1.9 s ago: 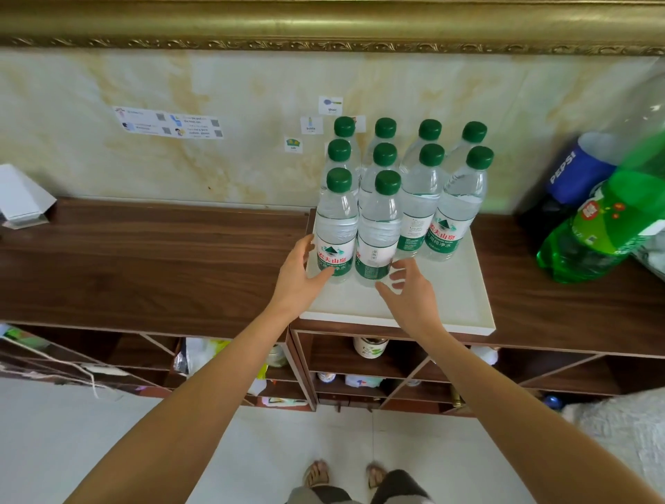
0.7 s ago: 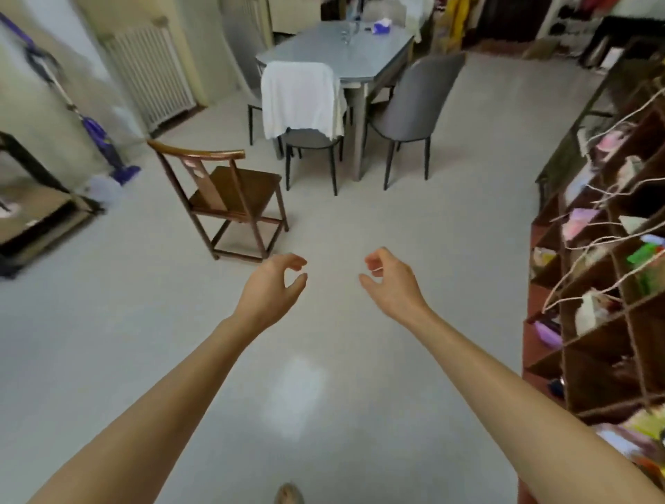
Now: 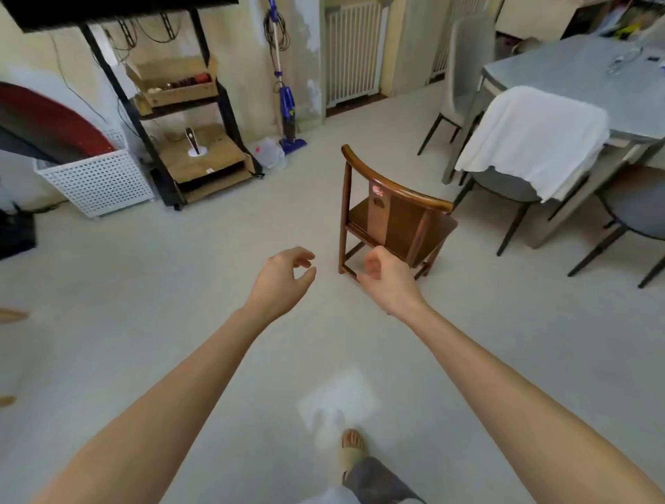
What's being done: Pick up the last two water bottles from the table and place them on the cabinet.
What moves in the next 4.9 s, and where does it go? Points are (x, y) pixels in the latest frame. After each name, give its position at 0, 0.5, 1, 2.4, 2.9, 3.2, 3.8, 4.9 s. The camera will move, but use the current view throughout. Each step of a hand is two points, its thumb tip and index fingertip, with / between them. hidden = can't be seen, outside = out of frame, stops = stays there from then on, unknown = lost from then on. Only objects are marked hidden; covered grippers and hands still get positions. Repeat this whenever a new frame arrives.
left hand: (312, 267)/(314, 257) (245, 152)/(243, 147) (275, 74)/(276, 72) (410, 5)/(413, 7) outside outside outside/(560, 3) (628, 48)/(650, 48)
right hand: (357, 271)/(362, 259) (283, 150)/(285, 147) (302, 83)/(305, 82) (423, 13)/(427, 16) (456, 3)/(460, 6) outside (555, 9)/(558, 13) (613, 61)/(635, 61)

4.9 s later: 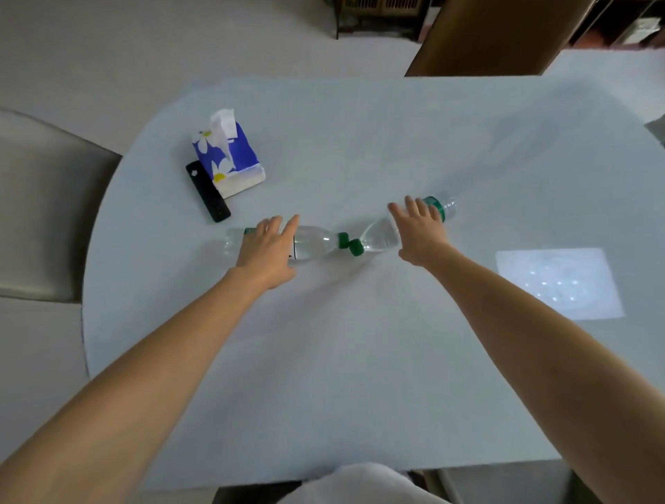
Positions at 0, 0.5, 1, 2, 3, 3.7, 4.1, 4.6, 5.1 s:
clear water bottle with green cap: (286, 244) (284, 244) (291, 261) outside hidden outside outside outside outside
clear water bottle with green cap: (403, 227) (405, 225) (431, 305) outside hidden outside outside outside outside
left hand: (292, 268)/(294, 214) (294, 259)/(288, 227) (311, 268)/(299, 250) outside unknown
right hand: (408, 250)/(394, 205) (411, 234)/(394, 207) (405, 309)/(423, 292) unknown

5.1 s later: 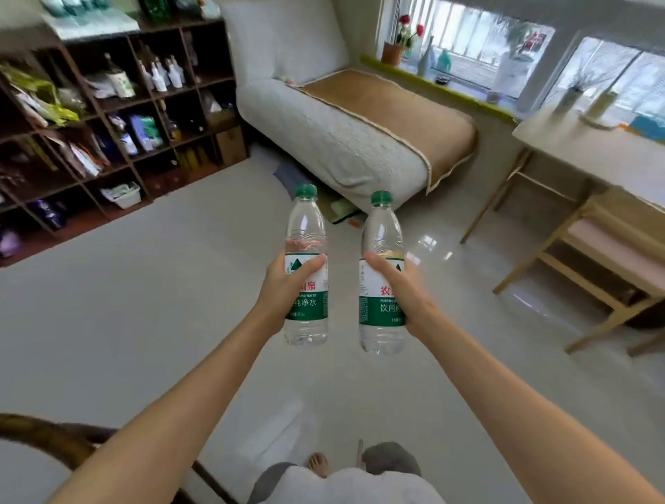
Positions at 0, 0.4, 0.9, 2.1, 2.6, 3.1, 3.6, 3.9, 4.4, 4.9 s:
clear water bottle with green cap: (306, 268) (255, 155) (169, 81) outside outside outside outside stops
clear water bottle with green cap: (381, 274) (301, 153) (205, 75) outside outside outside outside stops
left hand: (322, 258)/(315, 254) (267, 153)/(260, 150) (177, 78)/(170, 80) outside outside outside (108, 10)/(87, 5) (107, 11)/(88, 7) stops
right hand: (362, 256)/(369, 262) (285, 140)/(289, 151) (190, 64)/(195, 70) outside outside outside (111, 1)/outside (113, 2)/outside stops

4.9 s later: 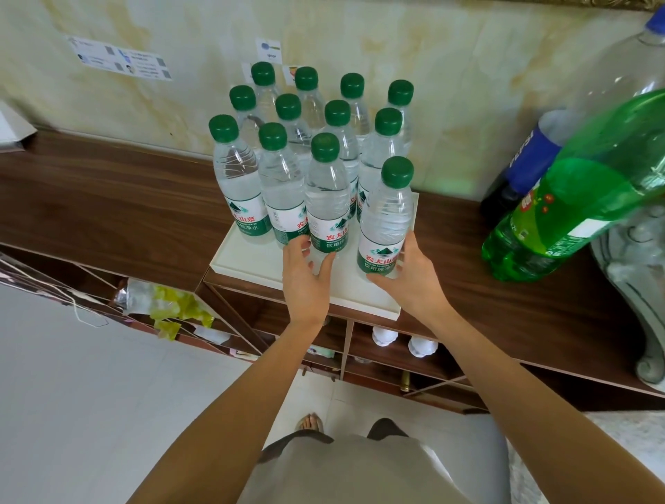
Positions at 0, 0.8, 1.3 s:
clear water bottle with green cap: (386, 219) (378, 206) (378, 205)
left hand: (334, 255)/(310, 238) (324, 276)/(304, 262) (323, 278)/(304, 265)
right hand: (363, 271)/(388, 232) (356, 260)/(382, 236) (354, 254)/(382, 239)

